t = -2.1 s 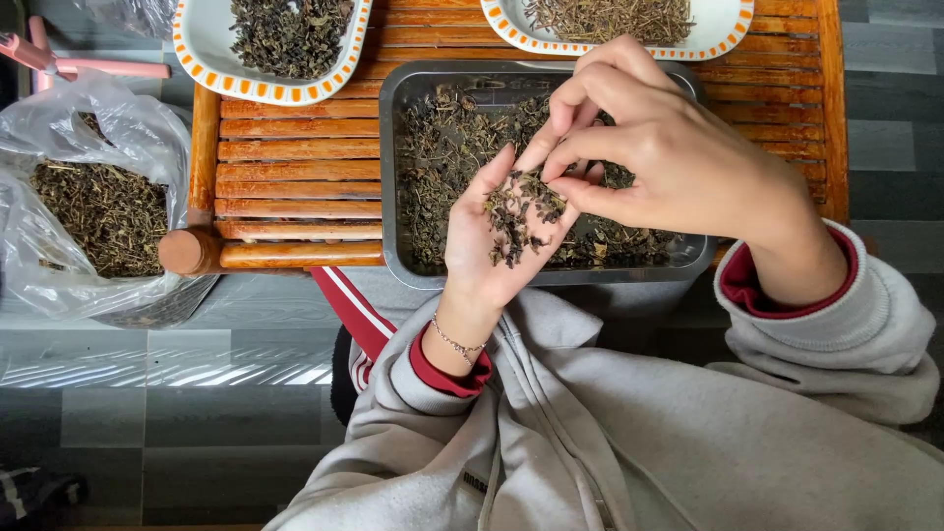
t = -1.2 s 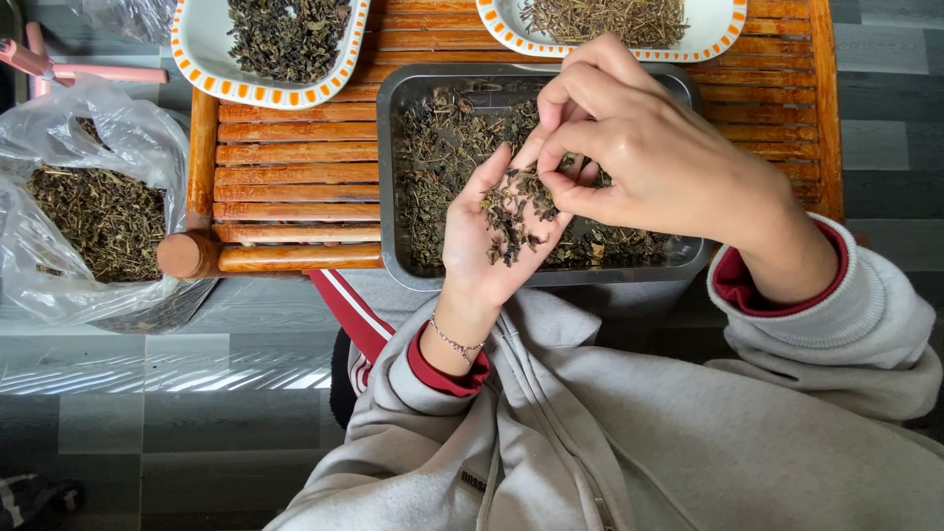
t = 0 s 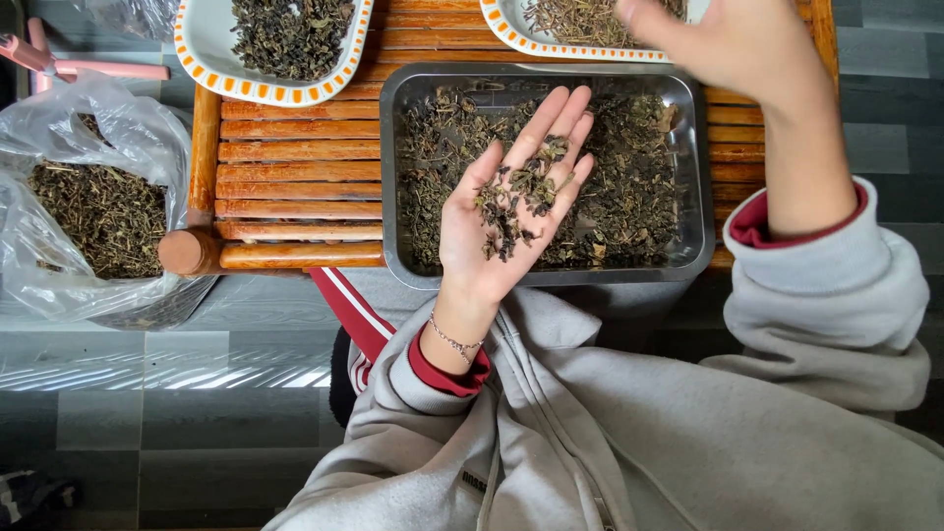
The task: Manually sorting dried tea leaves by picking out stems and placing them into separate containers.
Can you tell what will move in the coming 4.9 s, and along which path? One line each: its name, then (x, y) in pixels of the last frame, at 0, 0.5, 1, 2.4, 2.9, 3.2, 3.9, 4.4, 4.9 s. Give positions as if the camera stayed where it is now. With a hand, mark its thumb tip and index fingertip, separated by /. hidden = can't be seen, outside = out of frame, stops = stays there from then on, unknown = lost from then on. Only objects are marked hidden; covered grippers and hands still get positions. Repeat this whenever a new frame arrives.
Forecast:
left hand: (502, 143)/(562, 93) (501, 151)/(554, 92) (491, 147)/(544, 90) (489, 137)/(535, 87) (489, 136)/(537, 92) (493, 134)/(542, 83) (501, 137)/(547, 103) (503, 135)/(554, 87) (499, 135)/(554, 93)

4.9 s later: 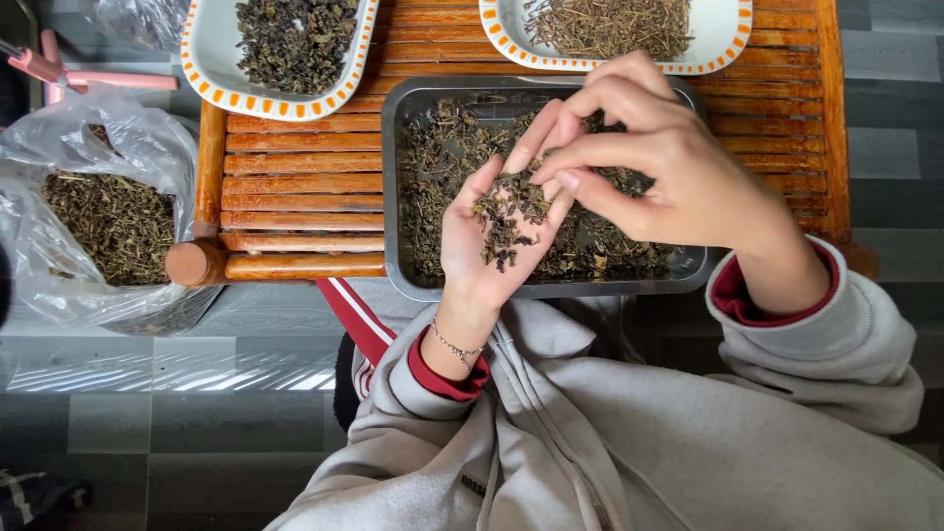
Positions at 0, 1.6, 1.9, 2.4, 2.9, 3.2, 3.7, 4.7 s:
small clump of dried tea leaves: hidden hidden hidden (515, 202) (492, 195) (532, 195) (554, 183) (528, 203)
left hand: (500, 155)/(555, 113) (409, 36)/(408, 47) (495, 242)/(509, 142) (494, 232)/(498, 174) (477, 181)/(475, 133) (466, 149)/(480, 114) (485, 145)/(526, 129) (525, 152)/(574, 139)
right hand: (556, 171)/(544, 177) (645, 178)/(625, 158) (589, 201)/(576, 131) (515, 249)/(509, 168) (497, 239)/(490, 206) (517, 205)/(507, 190) (542, 201)/(521, 177) (563, 179)/(548, 166)

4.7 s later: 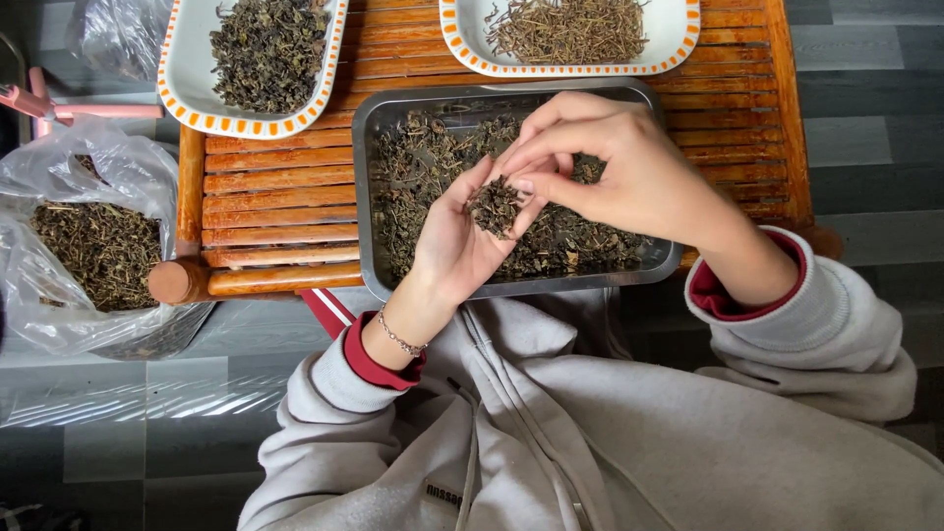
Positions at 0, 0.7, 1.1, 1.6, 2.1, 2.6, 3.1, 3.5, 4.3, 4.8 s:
small clump of dried tea leaves: (494, 208) (501, 204) (507, 207) (496, 206) (476, 200) (473, 203) (477, 206) (472, 203) (468, 206) (479, 213)
left hand: (487, 159)/(534, 144) (481, 162)/(520, 150) (487, 165)/(521, 153) (479, 163)/(523, 134) (459, 158)/(503, 116) (454, 157)/(500, 118) (460, 159)/(504, 121) (456, 161)/(498, 118) (457, 164)/(498, 128) (486, 165)/(501, 135)
right hand: (518, 182)/(502, 170) (489, 205)/(498, 190) (510, 185)/(509, 189) (518, 129)/(513, 130) outside (492, 196)/(484, 185) (497, 188)/(492, 176) (505, 151)/(502, 145) (508, 120)/(517, 114) (486, 141)/(490, 138)

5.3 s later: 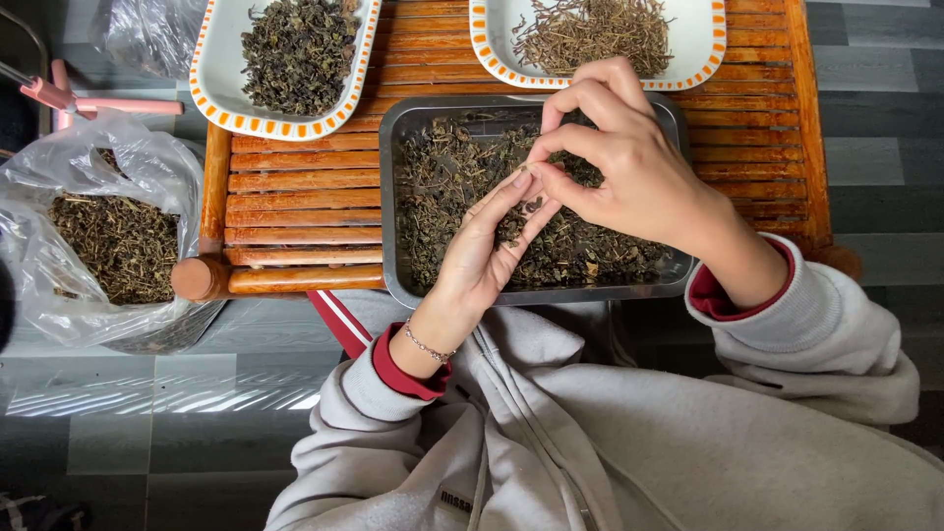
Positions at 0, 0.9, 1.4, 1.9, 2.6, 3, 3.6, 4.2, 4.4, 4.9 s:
small clump of dried tea leaves: (512, 223) (507, 224) (498, 216) (495, 199) (507, 205) (510, 208) stops
left hand: (524, 183)/(538, 166) (518, 188)/(545, 168) (503, 196)/(530, 164) (486, 160)/(524, 133) (480, 158)/(526, 111) (487, 163)/(530, 115) (491, 164)/(537, 119) stops
right hand: (530, 159)/(538, 156) (610, 35)/(608, 41) (642, 9)/(632, 13) (631, 171)/(634, 166) (531, 235)/(539, 215) (544, 220)/(544, 212) (548, 216)/(548, 208) (535, 223)/(539, 208) stops

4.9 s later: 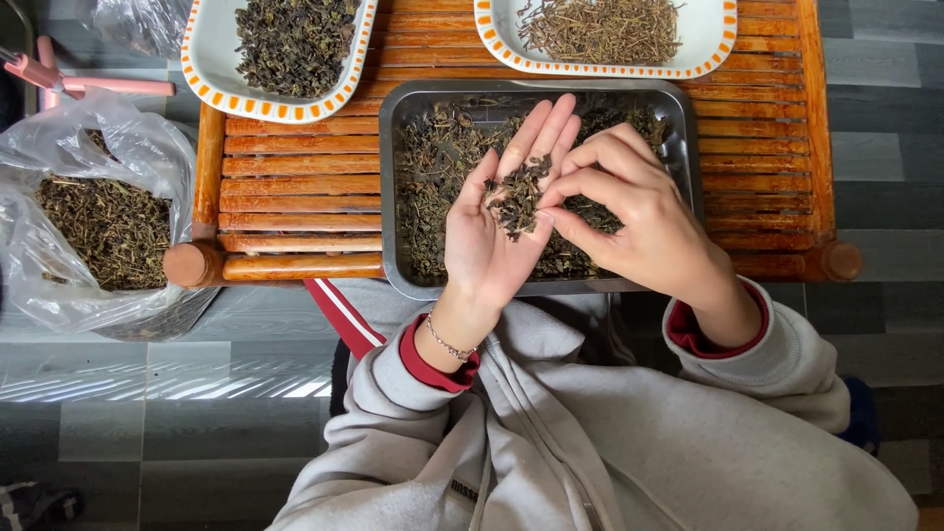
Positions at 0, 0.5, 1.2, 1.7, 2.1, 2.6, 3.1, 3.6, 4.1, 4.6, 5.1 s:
small clump of dried tea leaves: (518, 198) (521, 197) (524, 201) (527, 207) (513, 200) (510, 198) (511, 199) (514, 205) (517, 206) (504, 188) (455, 203)
left hand: (496, 151)/(546, 105) (500, 148)/(551, 106) (509, 153)/(558, 109) (520, 160)/(572, 125) (505, 156)/(554, 116) (498, 153)/(545, 108) (496, 150)/(541, 102) (500, 147)/(553, 107) (503, 153)/(552, 110) (481, 148)/(518, 99) (418, 180)/(415, 113)
right hand: (541, 213)/(549, 198) (538, 219)/(546, 194) (566, 186)/(569, 177) (596, 147)/(604, 137) (635, 35)/(637, 42) (635, 28)/(628, 33) (572, 166)/(575, 157) (535, 217)/(538, 198) (546, 194)/(545, 174) (616, 15)/(604, 23) (487, 233)/(495, 216)

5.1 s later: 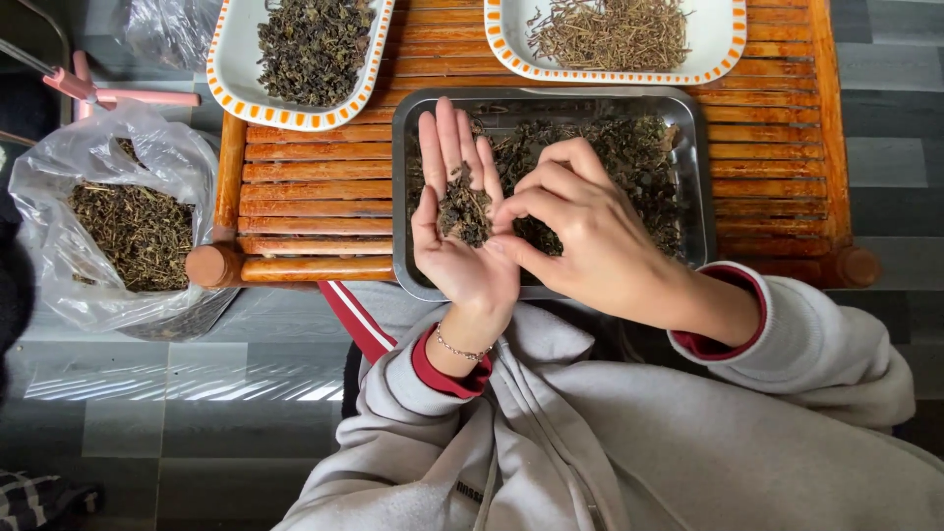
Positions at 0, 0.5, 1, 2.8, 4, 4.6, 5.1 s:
small clump of dried tea leaves: (465, 208) (469, 211) (477, 215) (480, 238) (550, 204) (541, 209) (539, 211)
left hand: (428, 186)/(426, 121) (434, 189)/(430, 126) (445, 189)/(448, 125) (461, 209)/(469, 150) (536, 161)/(570, 114) (529, 167)/(568, 125) (526, 174)/(563, 130)
right hand: (495, 237)/(502, 221) (497, 243)/(504, 233) (520, 250)/(519, 244) unknown

